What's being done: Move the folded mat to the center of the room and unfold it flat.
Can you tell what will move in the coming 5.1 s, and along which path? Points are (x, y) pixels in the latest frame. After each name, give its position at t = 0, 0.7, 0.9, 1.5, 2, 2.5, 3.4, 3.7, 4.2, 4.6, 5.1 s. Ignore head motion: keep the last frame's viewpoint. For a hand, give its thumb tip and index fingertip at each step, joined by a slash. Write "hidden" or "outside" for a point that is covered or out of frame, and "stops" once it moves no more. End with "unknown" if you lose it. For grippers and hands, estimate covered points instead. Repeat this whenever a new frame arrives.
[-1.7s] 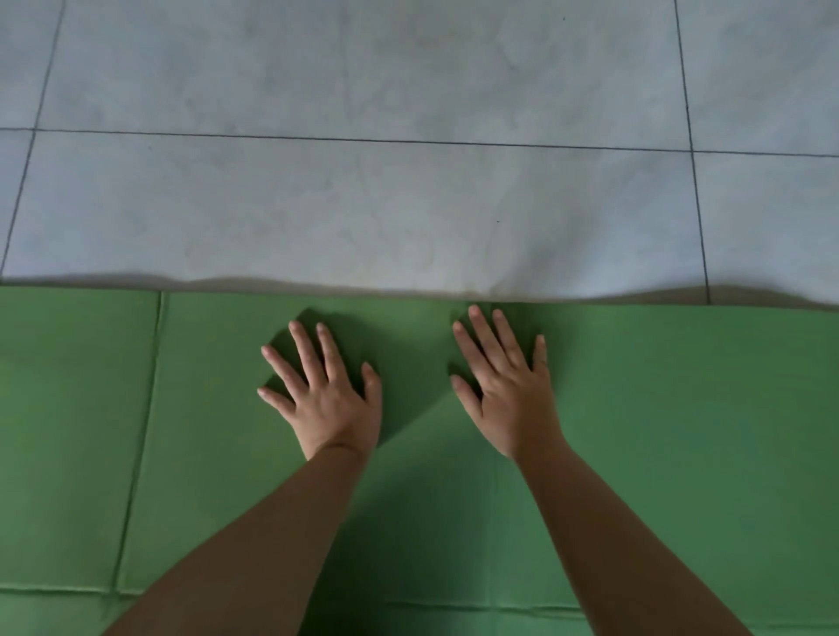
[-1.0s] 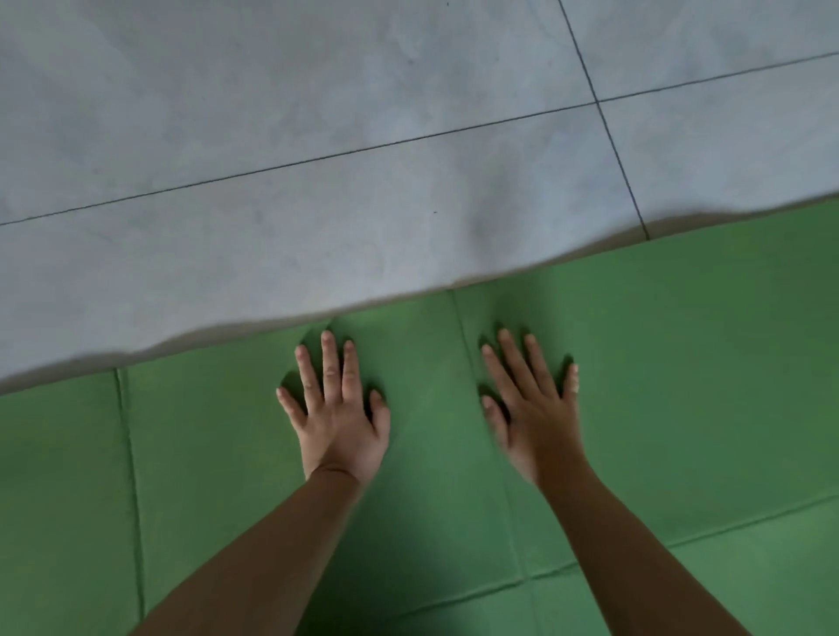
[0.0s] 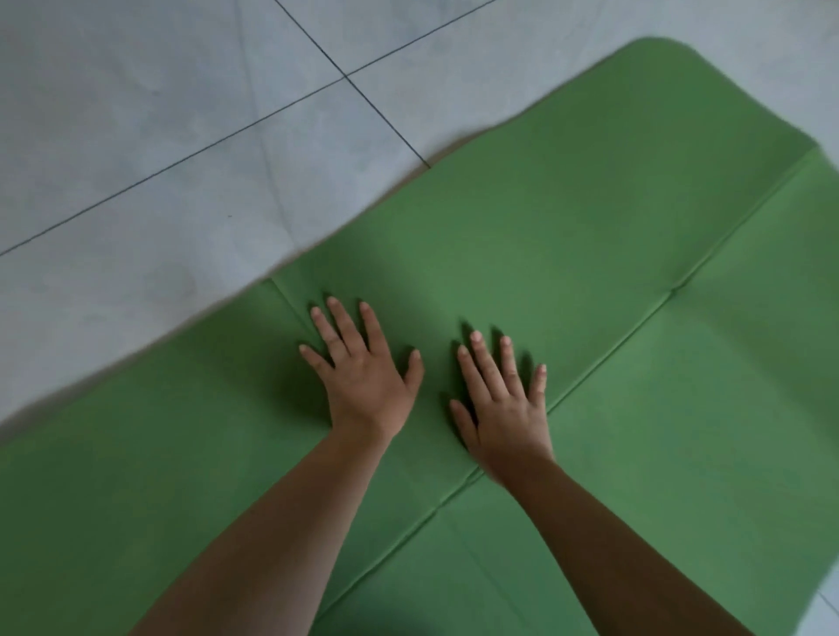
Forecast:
left hand: (418, 347)/(361, 298) (433, 295)/(427, 276) (534, 249)/(544, 209) (534, 232)/(529, 210) (532, 229)/(526, 208) (632, 184)/(634, 148) (623, 186)/(614, 168) (622, 187)/(613, 169) (621, 188)/(613, 171) (618, 189)/(605, 173) (626, 182)/(623, 160)
right hand: (454, 401)/(462, 362) (526, 304)/(571, 262) (538, 300)/(575, 270) (593, 250)/(610, 217) (645, 218)/(677, 185) (648, 216)/(673, 188) (716, 154)/(730, 125) (742, 165)/(771, 148) (741, 133)/(764, 113) (653, 119)/(676, 96) (783, 203)/(812, 188)

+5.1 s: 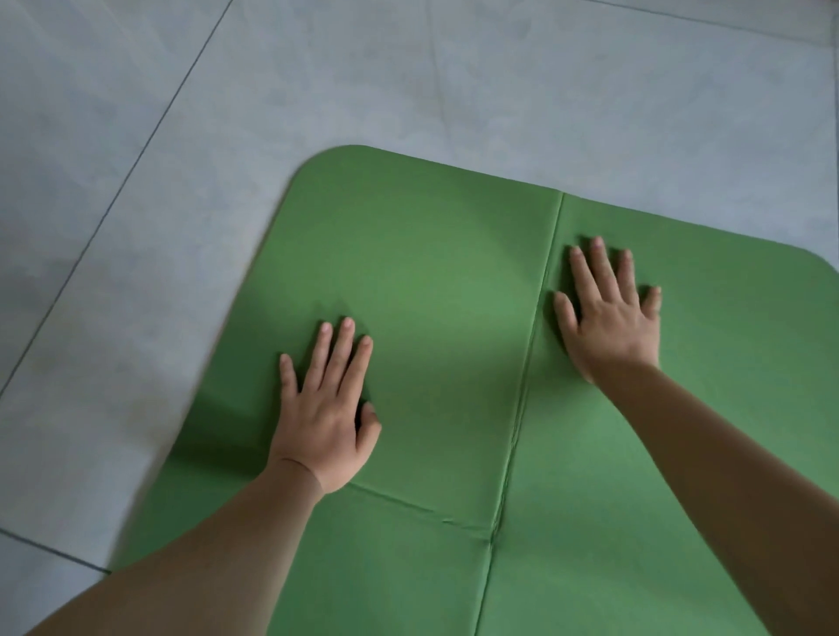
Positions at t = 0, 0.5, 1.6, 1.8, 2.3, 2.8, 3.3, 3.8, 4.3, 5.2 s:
left hand: (367, 404)/(362, 344) (366, 407)/(361, 348) (499, 499)/(460, 440) (497, 500)/(459, 439) (496, 491)/(460, 431) (496, 490)/(463, 422) (489, 479)/(466, 408) (508, 484)/(467, 412) outside outside
right hand: (561, 292)/(582, 245) (430, 408)/(438, 349) (518, 409)/(531, 352) (525, 372)/(538, 362) (664, 296)/(686, 250) (591, 425)/(601, 366) (519, 582)/(521, 504) (737, 601)/(751, 527) (720, 577)/(738, 514) outside

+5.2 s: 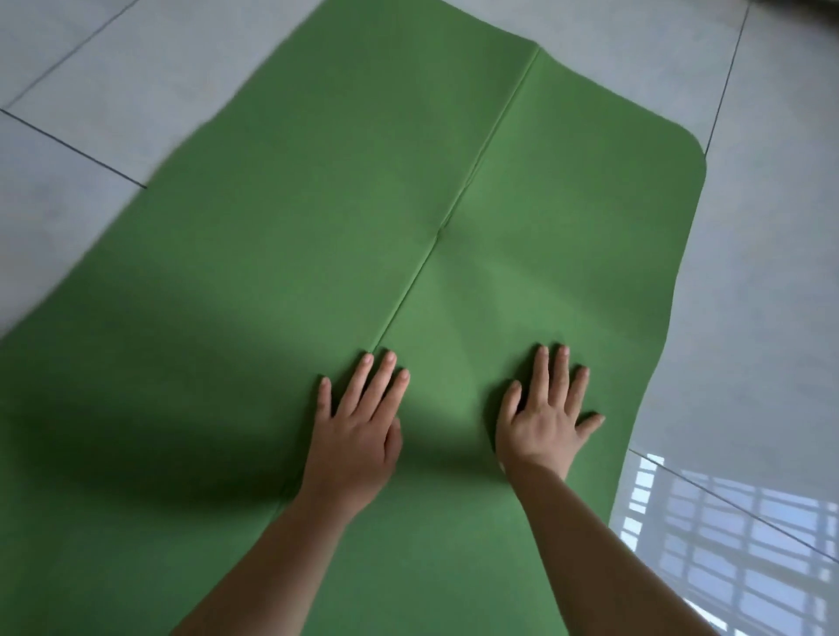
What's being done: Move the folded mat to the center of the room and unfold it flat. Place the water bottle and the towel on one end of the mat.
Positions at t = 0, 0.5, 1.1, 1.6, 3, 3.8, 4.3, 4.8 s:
left hand: (391, 419)/(396, 381) (164, 536)/(148, 493) (130, 543)/(129, 496) outside (200, 630)/(179, 575) unknown
right hand: (514, 383)/(543, 346) (182, 454)/(191, 386) (162, 392)/(151, 338) outside (181, 598)/(183, 526) unknown

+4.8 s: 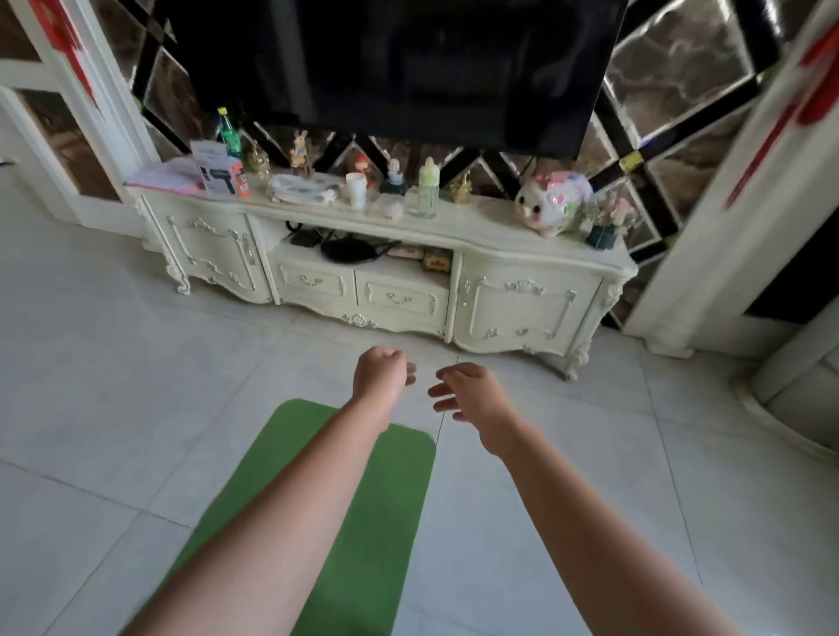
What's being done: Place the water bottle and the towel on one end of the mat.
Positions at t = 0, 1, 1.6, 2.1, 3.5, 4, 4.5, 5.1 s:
clear water bottle with white and green lid: (429, 189) (429, 189) (429, 189) (429, 189) (425, 184) (430, 182) (402, 178) (476, 272)
left hand: (396, 355)/(411, 357) (513, 453)/(543, 448) (617, 245)/(625, 244) (473, 200)/(480, 197) (427, 170)/(432, 166) (428, 167)/(435, 166) (400, 177)/(408, 179) (482, 277)/(479, 270)
right hand: (447, 375)/(433, 377) (738, 455)/(707, 455) (708, 254)/(699, 251) (539, 194)/(534, 191) (425, 169)/(421, 171) (427, 165)/(422, 167) (410, 145)/(391, 145) (516, 206)/(485, 216)

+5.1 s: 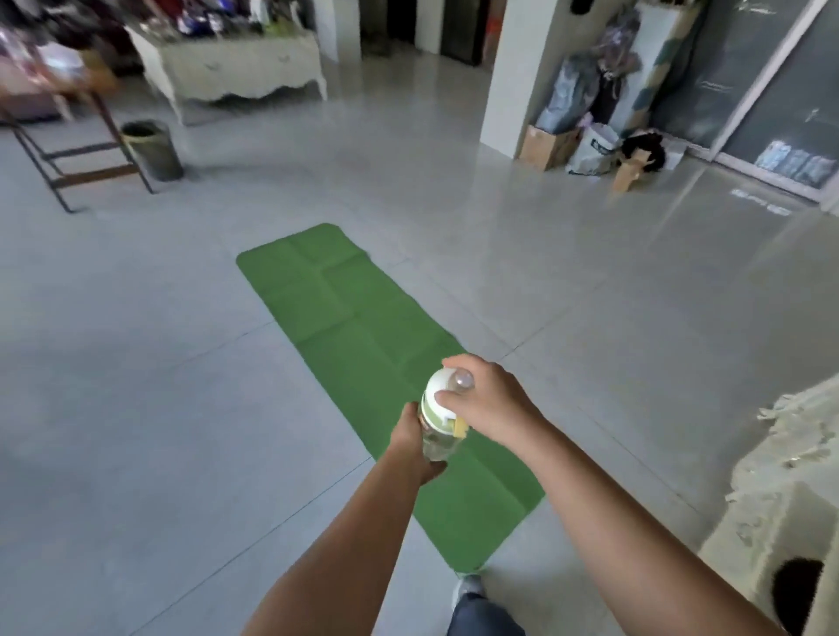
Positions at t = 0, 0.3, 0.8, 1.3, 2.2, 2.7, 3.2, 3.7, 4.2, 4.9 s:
clear water bottle with white and green lid: (444, 413) (340, 391) (266, 334) (281, 366) (351, 452) stops
left hand: (428, 401)/(447, 420) (322, 393)/(344, 405) (263, 339)/(263, 340) (280, 361)/(289, 374) (351, 447)/(355, 455) (351, 451)/(356, 456) (354, 453)/(356, 456) (354, 453)/(355, 459) (354, 451)/(355, 457) (335, 442)/(337, 450)
right hand: (437, 392)/(438, 355) (310, 370)/(314, 338) (241, 311)/(250, 284) (260, 345)/(276, 326) (342, 445)/(355, 434) (344, 453)/(355, 442) (350, 447)/(357, 445) (349, 448)/(356, 446) (349, 447)/(352, 447) (379, 456)/(383, 468)

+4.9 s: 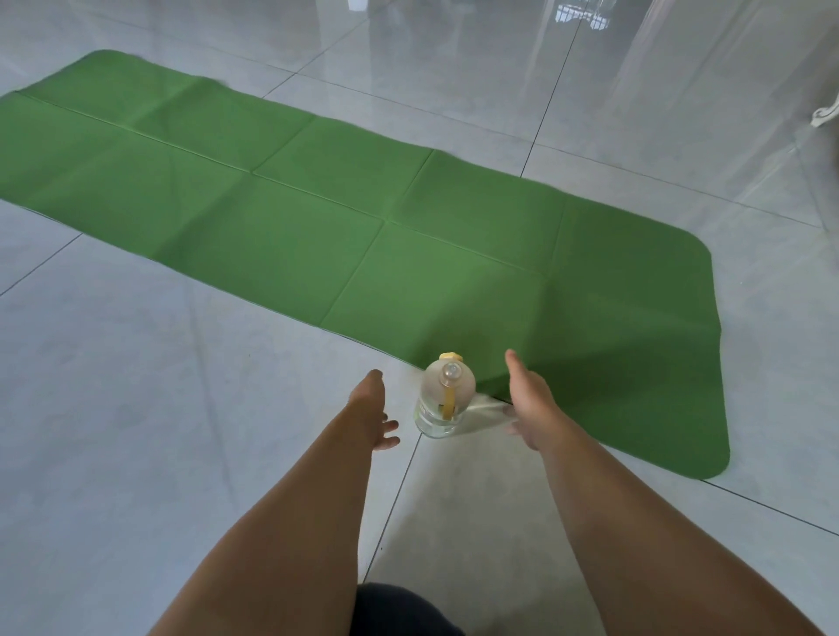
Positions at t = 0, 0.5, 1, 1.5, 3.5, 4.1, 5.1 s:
left hand: (383, 379)/(388, 397) (328, 277)/(354, 284) unknown
right hand: (508, 352)/(510, 376) (579, 299)/(558, 302) unknown

